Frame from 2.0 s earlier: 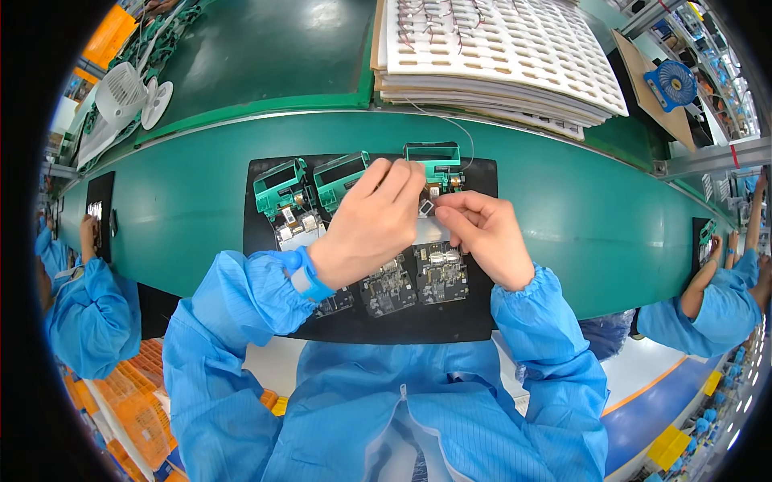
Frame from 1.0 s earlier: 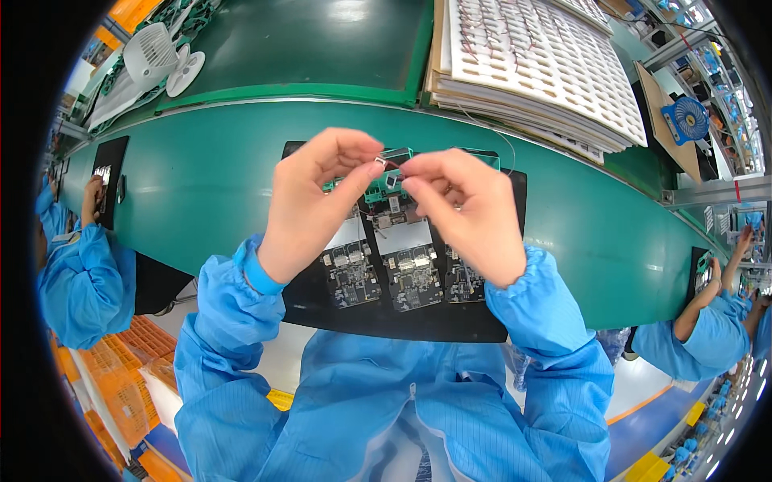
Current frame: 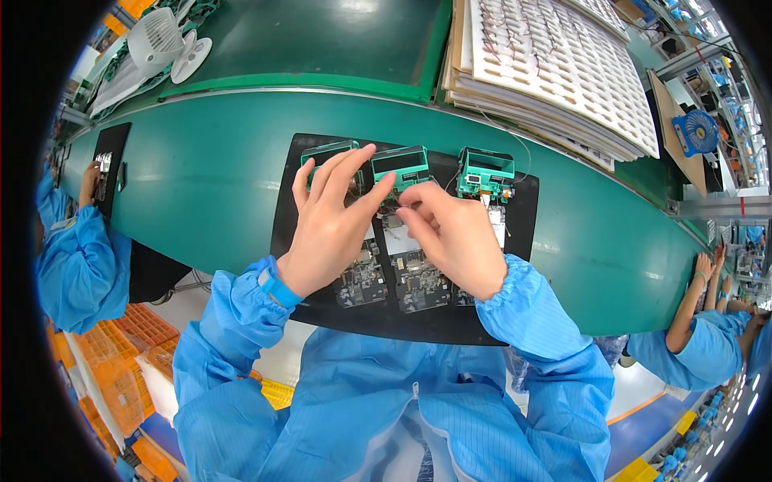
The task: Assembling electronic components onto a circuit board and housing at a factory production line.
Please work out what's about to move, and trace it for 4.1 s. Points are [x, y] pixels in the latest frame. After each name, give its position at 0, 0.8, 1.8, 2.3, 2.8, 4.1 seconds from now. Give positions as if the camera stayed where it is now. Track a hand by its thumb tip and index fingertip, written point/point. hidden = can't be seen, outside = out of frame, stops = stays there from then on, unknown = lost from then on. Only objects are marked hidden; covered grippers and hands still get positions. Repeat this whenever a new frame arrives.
small rectangular wired speaker: [386, 210] [321, 191] [318, 185] hidden hidden [315, 179]
left hand: [360, 209]/[387, 179] [317, 199]/[322, 177] [311, 186]/[311, 175] [284, 205]/[313, 174] [285, 201]/[315, 177] [293, 187]/[299, 178]
right hand: [407, 214]/[411, 206] [351, 215]/[350, 206] [349, 211]/[342, 201] [404, 213]/[391, 195] [472, 187]/[479, 189] [385, 204]/[389, 202]

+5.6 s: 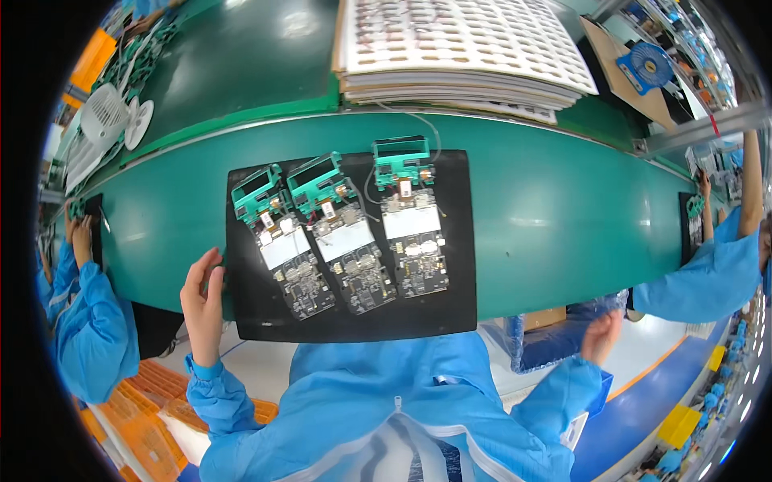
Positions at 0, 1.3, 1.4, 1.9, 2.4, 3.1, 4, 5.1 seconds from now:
black tray with three circuit board assemblies: [352, 245] [265, 244] [239, 250] [114, 214] stops
bunch of small wired speakers: hidden hidden hidden hidden hidden [242, 7] outside [164, 171]
left hand: [219, 268]/[217, 249] [282, 232]/[307, 197] [267, 241]/[287, 202] [182, 243]/[191, 238] [194, 228]/[200, 225] [193, 232]/[201, 230] [193, 233]/[199, 230] [187, 227]/[192, 224]
right hand: [613, 315]/[613, 311] [372, 337]/[382, 334] [376, 337]/[388, 331] [262, 357]/[266, 345] [157, 113]/[166, 112] [235, 11]/[256, 8] outside/[236, 4] [167, 182]/[168, 188]

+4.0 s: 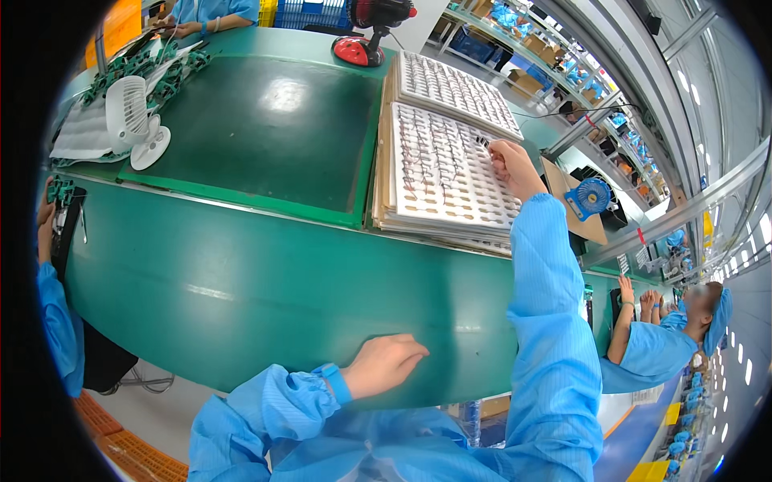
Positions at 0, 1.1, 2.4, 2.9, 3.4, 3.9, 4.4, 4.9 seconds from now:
bunch of small wired speakers: [484, 142] [400, 284] [387, 309] [387, 310] [390, 305] [388, 310] stops
right hand: [491, 145]/[488, 151] [412, 299]/[408, 307] [402, 318]/[399, 329] [403, 321]/[397, 325] [404, 313]/[402, 322] [405, 320]/[399, 326] stops

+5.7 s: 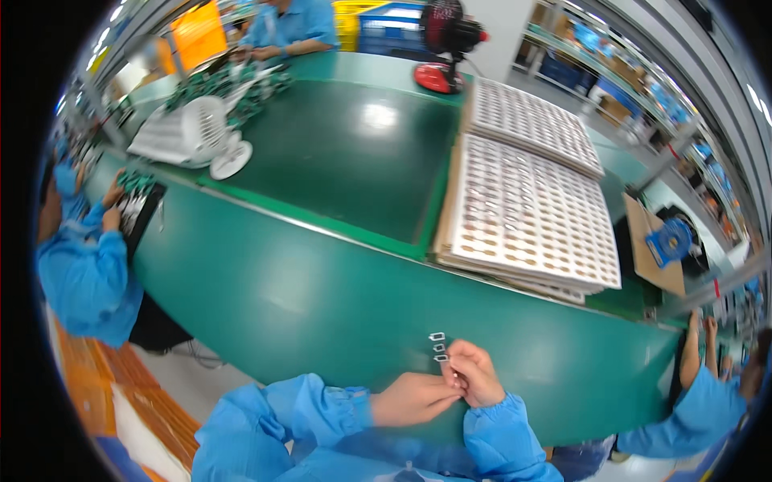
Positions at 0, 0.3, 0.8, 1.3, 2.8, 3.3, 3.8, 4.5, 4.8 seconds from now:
left hand: [456, 402]/[463, 394] [454, 402]/[464, 394] [450, 401]/[460, 395] [448, 404]/[458, 396] [459, 403]/[467, 396] [461, 404]/[464, 400] [465, 407]/[468, 400] [440, 453]/[458, 441] [304, 381]/[314, 361]
right hand: [450, 360]/[448, 362] [453, 359]/[451, 361] [446, 356]/[442, 361] [446, 360]/[440, 365] [460, 355]/[461, 363] stops

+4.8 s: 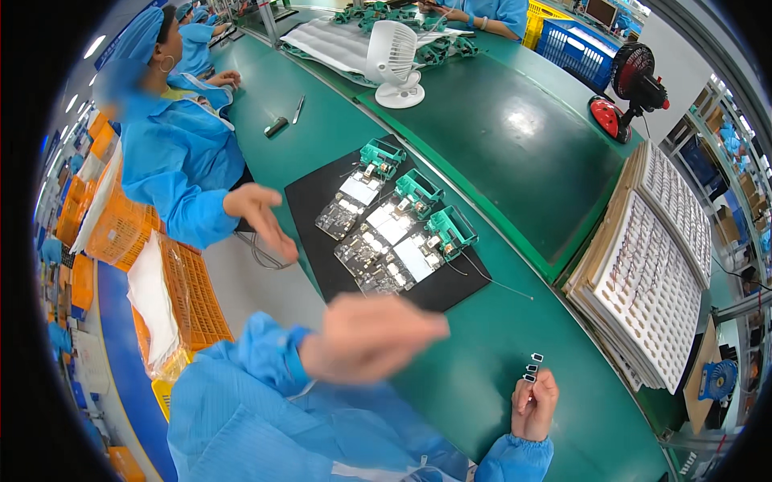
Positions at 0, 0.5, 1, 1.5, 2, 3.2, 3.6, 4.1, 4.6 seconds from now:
black tray with three circuit board assemblies: [384, 231] [383, 238] [447, 324] [471, 367] stops
bunch of small wired speakers: [532, 369] [525, 362] [510, 392] [529, 407] [532, 369] [535, 381] [535, 357] [499, 347] [498, 347]
small rectangular wired speaker: hidden hidden hidden [541, 402] [555, 359] stops
small rectangular wired speaker: hidden hidden hidden hidden hidden [535, 380] [537, 355] [513, 340] [511, 340]
left hand: [411, 332]/[440, 320] [327, 157]/[329, 153] [374, 269]/[381, 257] [524, 398]/[541, 394] [543, 356]/[556, 352] [523, 374]/[547, 367] [526, 353]/[542, 346] [503, 332]/[516, 332] [501, 334]/[512, 332]
right hand: [538, 381]/[533, 386] [530, 376]/[525, 383] [516, 405]/[510, 409] [532, 422]/[525, 424] [536, 377]/[527, 379] [542, 395]/[530, 389] [541, 369]/[531, 366] [504, 360]/[506, 356] [504, 359]/[508, 357]

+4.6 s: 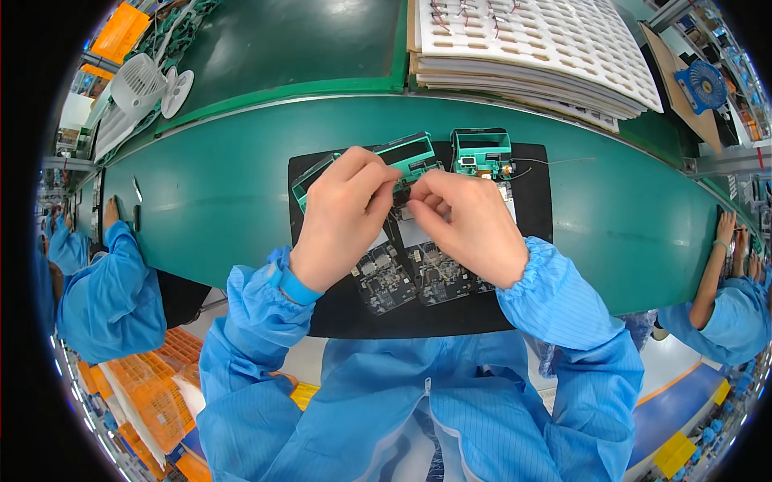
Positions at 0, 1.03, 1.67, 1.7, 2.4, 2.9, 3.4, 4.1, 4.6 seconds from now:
bunch of small wired speakers: [402, 199] [331, 212] [319, 205] [318, 205] [321, 201] hidden hidden [316, 204] hidden
left hand: [388, 185]/[394, 174] [331, 222]/[334, 201] [307, 211]/[305, 201] [307, 212]/[306, 201] [311, 215]/[311, 198] [305, 229]/[311, 202] [297, 224]/[311, 197] [298, 219]/[301, 206] [303, 230]/[301, 220]
right hand: [419, 205]/[423, 200] [366, 225]/[361, 209] [348, 223]/[341, 215] [349, 223]/[342, 216] [357, 226]/[345, 215] [489, 164]/[485, 153] [470, 167]/[475, 168] [398, 192]/[409, 194] [410, 169]/[416, 172]

